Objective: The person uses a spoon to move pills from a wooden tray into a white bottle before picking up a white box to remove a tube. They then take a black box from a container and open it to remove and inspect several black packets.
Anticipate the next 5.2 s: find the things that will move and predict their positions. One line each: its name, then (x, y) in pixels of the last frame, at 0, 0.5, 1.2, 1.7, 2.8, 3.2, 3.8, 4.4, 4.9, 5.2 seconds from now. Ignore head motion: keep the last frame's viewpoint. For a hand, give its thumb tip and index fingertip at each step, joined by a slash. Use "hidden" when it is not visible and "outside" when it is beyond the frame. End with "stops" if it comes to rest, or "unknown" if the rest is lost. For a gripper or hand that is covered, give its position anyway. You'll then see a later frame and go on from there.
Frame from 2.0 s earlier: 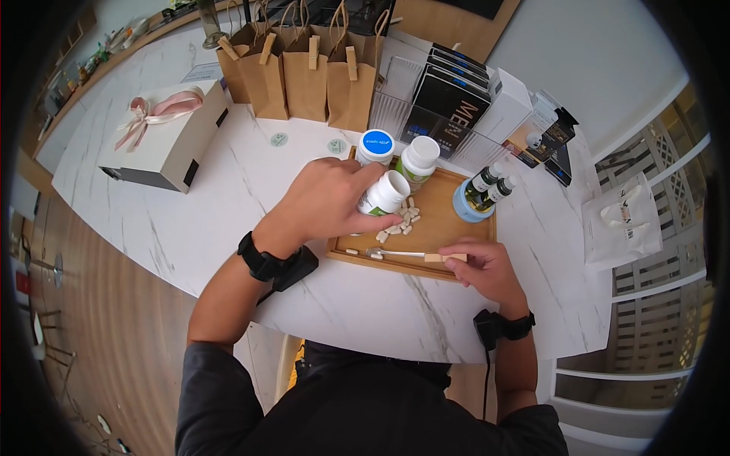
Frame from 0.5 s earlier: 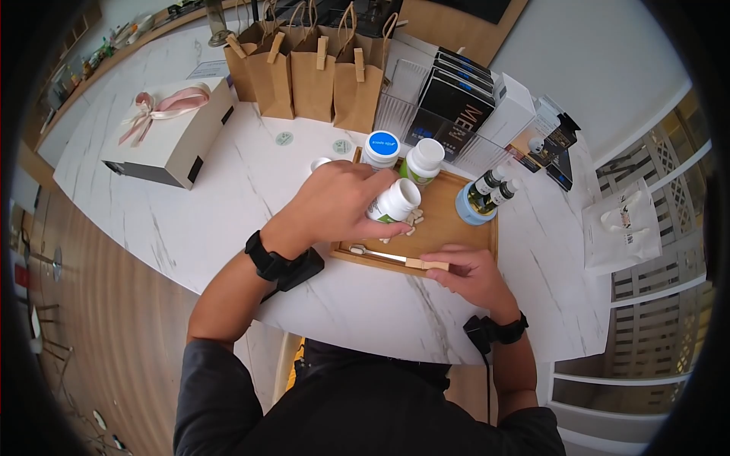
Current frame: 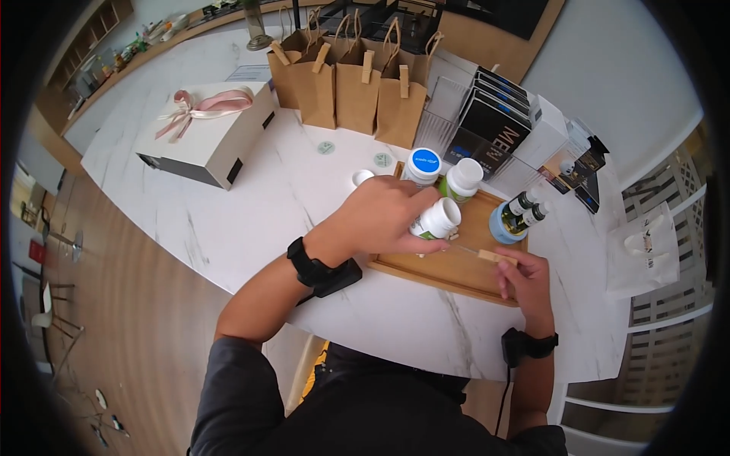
metal spoon with wooden handle: (474, 252) (499, 234) (469, 258) (471, 274) (461, 263) (469, 260) (506, 226) (487, 258) (494, 260) (510, 239)
right hand: (499, 263)/(491, 252) (525, 258)/(524, 239) (492, 275)/(488, 260) (497, 280)/(491, 272) (486, 278)/(482, 266) (498, 267)/(490, 259) (527, 254)/(526, 238) (514, 263)/(510, 257) (521, 260)/(512, 257) (535, 253)/(528, 243)

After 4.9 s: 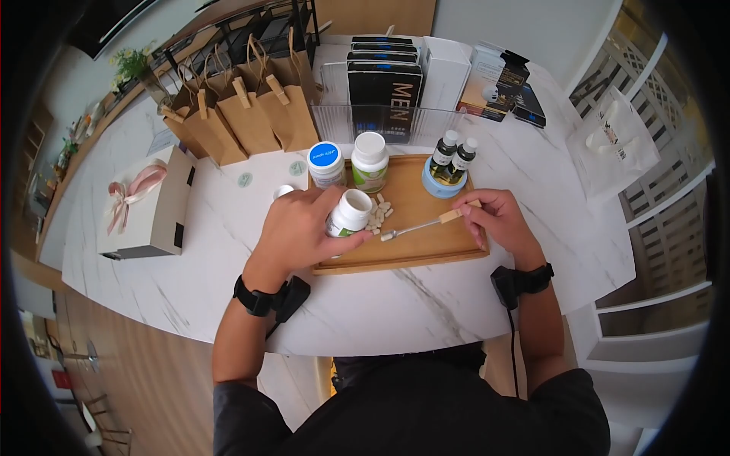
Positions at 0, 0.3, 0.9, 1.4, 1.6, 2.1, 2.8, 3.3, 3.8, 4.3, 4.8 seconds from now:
metal spoon with wooden handle: (435, 221) (437, 195) (436, 205) (442, 235) (445, 220) (437, 187) (423, 230) (418, 236) (430, 216) (427, 198) (427, 236)
right hand: (463, 209)/(453, 210) (471, 198)/(459, 190) (461, 206)/(454, 198) (466, 221)/(457, 223) (472, 208)/(462, 210) (472, 202)/(462, 189) (450, 223)/(440, 222) (447, 228)/(437, 223) (459, 211)/(447, 211) (462, 212)/(454, 198) (454, 226)/(447, 222)

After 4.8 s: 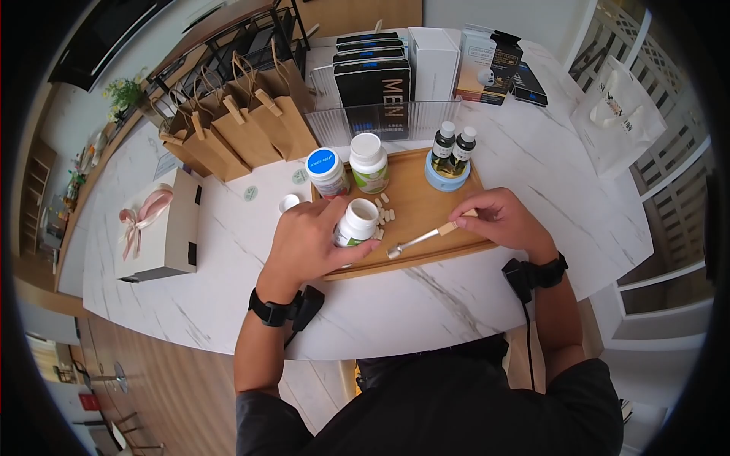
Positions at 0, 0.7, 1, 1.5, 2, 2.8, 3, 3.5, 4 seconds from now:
metal spoon with wooden handle: (433, 233) (427, 195) (440, 189) (432, 213) (438, 200) (440, 237) (443, 230) (430, 202) (431, 232)
right hand: (459, 220)/(452, 216) (470, 199)/(460, 185) (468, 195)/(459, 185) (459, 220)/(448, 206) (468, 198)/(458, 190) (467, 226)/(458, 223) (470, 218)/(460, 216) (471, 203)/(460, 191) (457, 224)/(450, 220)

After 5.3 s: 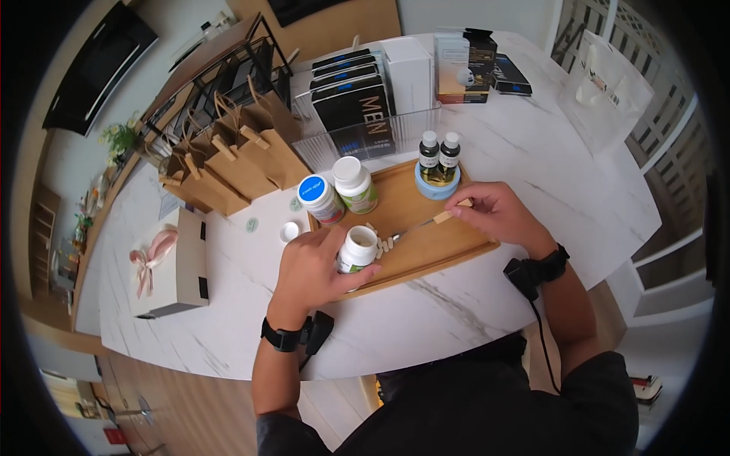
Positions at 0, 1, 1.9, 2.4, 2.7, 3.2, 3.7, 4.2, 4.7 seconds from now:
metal spoon with wooden handle: (431, 221) (433, 200) (429, 226) (433, 199) (425, 216) (424, 230) (426, 239) (431, 222) (430, 199)
left hand: (377, 266)/(350, 241) (380, 270)/(360, 238) (374, 262)/(350, 225) (376, 264)/(354, 230) stops
right hand: (455, 212)/(447, 208) (469, 198)/(458, 192) (454, 210)/(447, 212) (469, 203)/(459, 191) (449, 216)/(441, 207) (449, 217)/(442, 218) (450, 226)/(442, 225) (457, 210)/(448, 211) (467, 200)/(455, 192)

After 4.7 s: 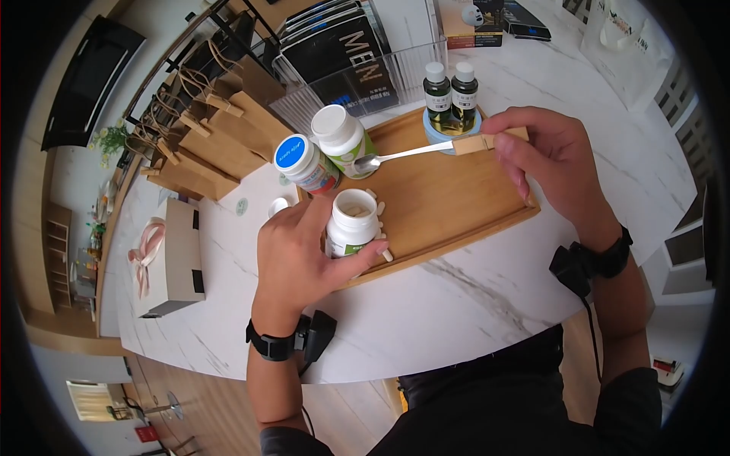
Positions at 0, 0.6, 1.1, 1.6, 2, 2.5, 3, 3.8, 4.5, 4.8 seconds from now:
metal spoon with wooden handle: (443, 147) (434, 223) (442, 154) (432, 174) (438, 212) (450, 214) (447, 159) (458, 207) (440, 162) (447, 181)
right hand: (495, 145)/(477, 135) (466, 203)/(457, 202) (495, 139)/(475, 132) (472, 167)/(458, 155) (473, 200)/(458, 195) (480, 187)/(471, 193) (492, 145)/(472, 141) (477, 175)/(473, 182) (492, 156)/(477, 142) (477, 166)/(468, 160)

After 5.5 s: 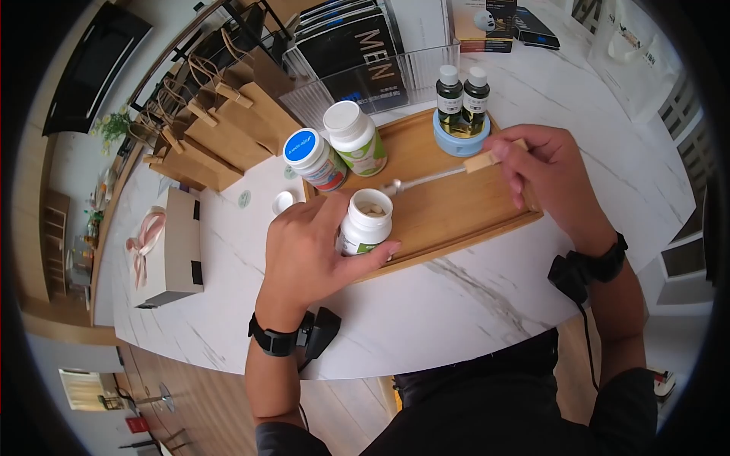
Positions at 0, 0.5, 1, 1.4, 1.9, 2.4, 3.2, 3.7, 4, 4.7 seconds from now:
open white pill bottle with green label: (366, 223) (366, 222) (364, 224) (361, 225) (362, 225) (363, 226) (341, 208) (285, 201) (294, 203) (312, 203)
metal spoon with wooden handle: (457, 170) (458, 155) (500, 134) (509, 178) (520, 178) (506, 171) (453, 155) (423, 169) (420, 193) (454, 199)
white capsule pill: (389, 190) (432, 202) (432, 202) (479, 220) (487, 225) (463, 210) hidden hidden hidden hidden
left hand: (392, 245)/(358, 201) (393, 244)/(359, 201) (389, 244)/(357, 201) (389, 245)/(355, 206) (390, 245)/(355, 211) (389, 245)/(357, 205) (374, 231)/(336, 179) (318, 213)/(280, 168) (324, 209)/(285, 169) (347, 218)/(312, 174)
right hand: (494, 151)/(480, 153) (503, 152)/(490, 141) (520, 119)/(515, 122) (523, 144)/(523, 153) (534, 147)/(536, 157) (522, 136)/(519, 149) (489, 149)/(481, 141) (469, 170)/(458, 160) (458, 192)/(443, 181) (483, 177)/(473, 178)

